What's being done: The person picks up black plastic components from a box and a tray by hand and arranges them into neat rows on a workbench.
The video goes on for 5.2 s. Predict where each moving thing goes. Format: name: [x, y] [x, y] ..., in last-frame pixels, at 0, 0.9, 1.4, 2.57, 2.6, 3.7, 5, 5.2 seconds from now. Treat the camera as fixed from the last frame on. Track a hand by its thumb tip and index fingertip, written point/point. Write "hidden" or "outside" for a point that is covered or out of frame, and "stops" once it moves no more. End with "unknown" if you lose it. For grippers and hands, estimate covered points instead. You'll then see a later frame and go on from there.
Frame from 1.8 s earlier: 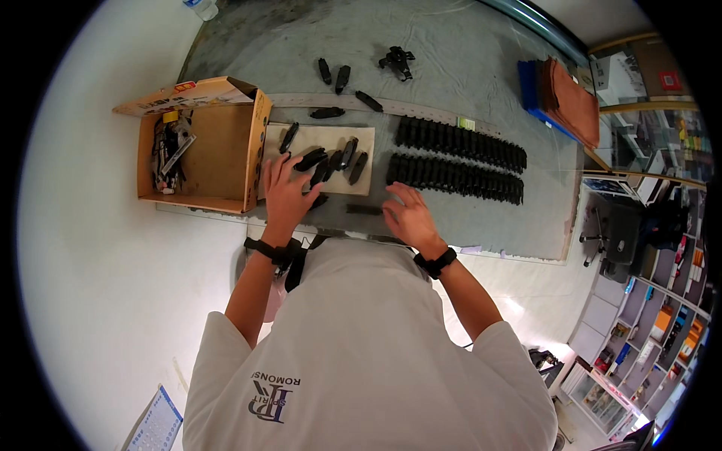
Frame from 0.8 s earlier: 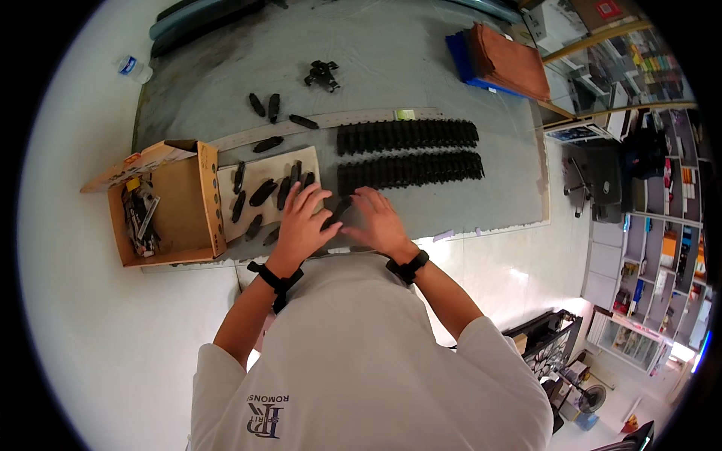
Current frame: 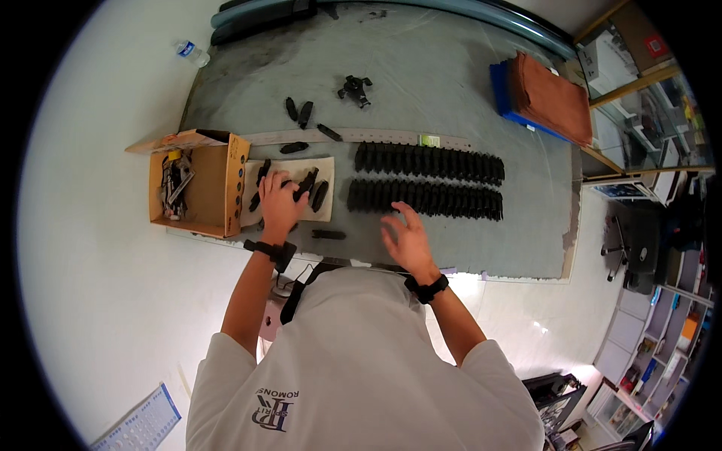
black oblong plastic component: [329, 133] [334, 135] [349, 195] [475, 274] [475, 273] [491, 249] [492, 229] [492, 229]
left hand: [305, 191]/[295, 188] [329, 136]/[334, 127] [357, 197]/[358, 190] [464, 271]/[465, 262] [464, 270]/[465, 262] [447, 253]/[463, 238] [418, 253]/[428, 233] [418, 254]/[429, 234]
right hand: [385, 228]/[386, 218] [388, 245]/[388, 238] [383, 229]/[392, 213] [483, 275]/[487, 270] [484, 274]/[487, 269] [490, 248]/[498, 247] [487, 228]/[496, 229] [486, 228]/[497, 230]

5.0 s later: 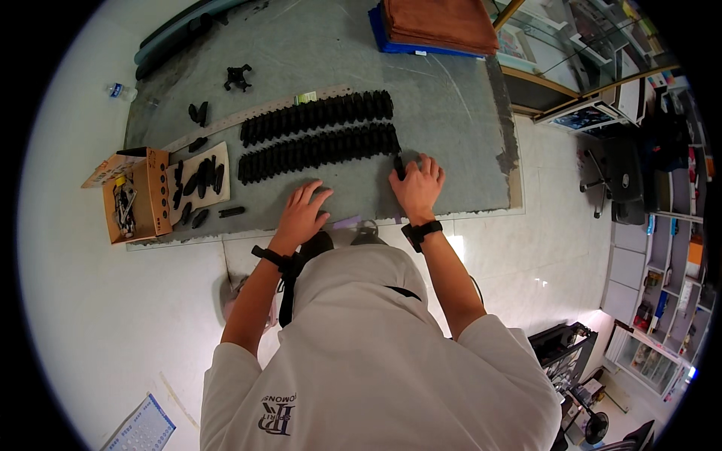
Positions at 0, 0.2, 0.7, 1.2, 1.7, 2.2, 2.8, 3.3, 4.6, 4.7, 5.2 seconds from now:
black oblong plastic component: [212, 169] [212, 169] [212, 169] [212, 169] [212, 169] [212, 169] [212, 169] [218, 166] [360, 200] [367, 199] [374, 180]
left hand: [325, 212]/[330, 189] [325, 213]/[330, 189] [301, 220]/[298, 197] [261, 233]/[254, 213] [207, 229]/[197, 213] [207, 213]/[197, 193] [218, 189]/[219, 177] [236, 178]/[226, 179] [358, 205]/[347, 204] [363, 205]/[353, 204] [376, 186]/[362, 186]
right hand: [396, 168]/[408, 167] [394, 168]/[409, 168] [395, 187]/[404, 183] [316, 200]/[317, 191] [252, 209]/[250, 200] [246, 209]/[243, 199] [279, 215]/[275, 207] [270, 214]/[267, 207] [358, 216]/[375, 183] [364, 217]/[378, 183] [392, 194]/[408, 167]

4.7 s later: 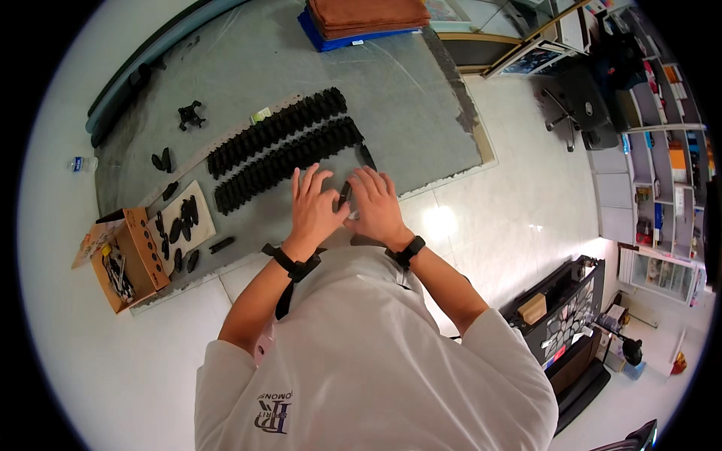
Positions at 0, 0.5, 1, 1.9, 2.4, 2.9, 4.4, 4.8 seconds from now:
black oblong plastic component: [344, 194] [346, 175] [345, 172] [358, 163] stops
left hand: [342, 201]/[333, 203] [349, 180]/[337, 184] [349, 189]/[337, 176] [359, 177]/[350, 168] [360, 179]/[350, 170] [326, 199]/[323, 174] [184, 194]/[179, 186] [181, 201]/[173, 192]
right hand: [347, 212]/[350, 176] [367, 183]/[374, 153] [363, 169]/[372, 155] [367, 172]/[369, 152] [370, 174]/[371, 156] [339, 189]/[336, 166] [231, 214]/[222, 201] [236, 219]/[228, 209]

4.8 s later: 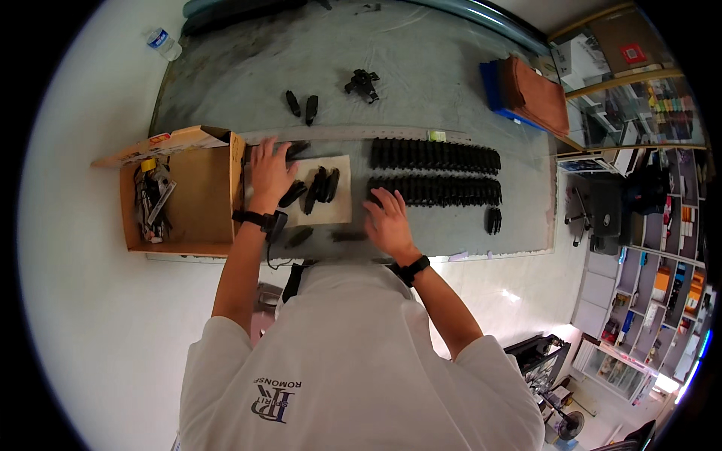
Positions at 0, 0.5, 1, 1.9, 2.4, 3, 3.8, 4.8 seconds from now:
left hand: [294, 159]/[288, 144] [325, 227]/[325, 216] [336, 235]/[340, 223] [280, 240]/[277, 236] [307, 213]/[305, 200] [251, 234]/[248, 220] [259, 204]/[256, 203] [282, 223]/[279, 208]
right hand: [370, 215]/[366, 201] [363, 239]/[362, 230] [362, 239]/[363, 229] [315, 224]/[311, 212] [351, 211]/[345, 196] [327, 197]/[314, 174] [343, 205]/[332, 192] [345, 229]/[338, 216]

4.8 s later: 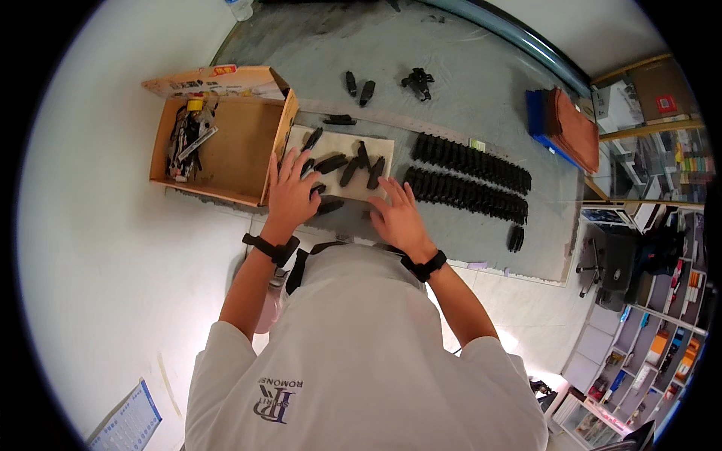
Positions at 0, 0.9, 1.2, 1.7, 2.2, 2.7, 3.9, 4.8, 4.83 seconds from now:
left hand: [315, 190]/[316, 175] [337, 137]/[344, 123] [342, 130]/[341, 120] [326, 130]/[323, 122] [300, 168]/[294, 166] [296, 185]/[296, 166] [329, 165]/[324, 155] [299, 180]/[292, 174] [300, 179]/[293, 174]
right hand: [375, 212]/[371, 197] [402, 226]/[399, 214] [397, 227]/[393, 217] [400, 231]/[398, 219] [402, 240]/[399, 229] [404, 240]/[401, 223] stops

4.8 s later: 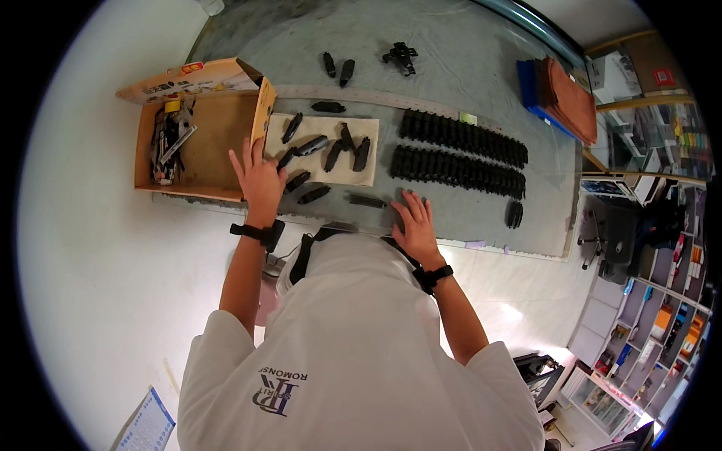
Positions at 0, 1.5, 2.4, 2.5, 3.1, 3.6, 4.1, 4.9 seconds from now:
black oblong plastic component: [287, 157] [477, 217] [487, 216] [489, 216] [499, 210] [500, 209] stops
left hand: [283, 170]/[276, 164] [479, 220]/[469, 216] [478, 223]/[476, 208] [481, 221]/[479, 207] [492, 217]/[486, 208] [494, 216]/[487, 208] [488, 217]/[482, 206] [345, 188]/[342, 161]
right hand: [396, 224]/[394, 200] [503, 235]/[508, 221] [502, 228]/[511, 207] stops

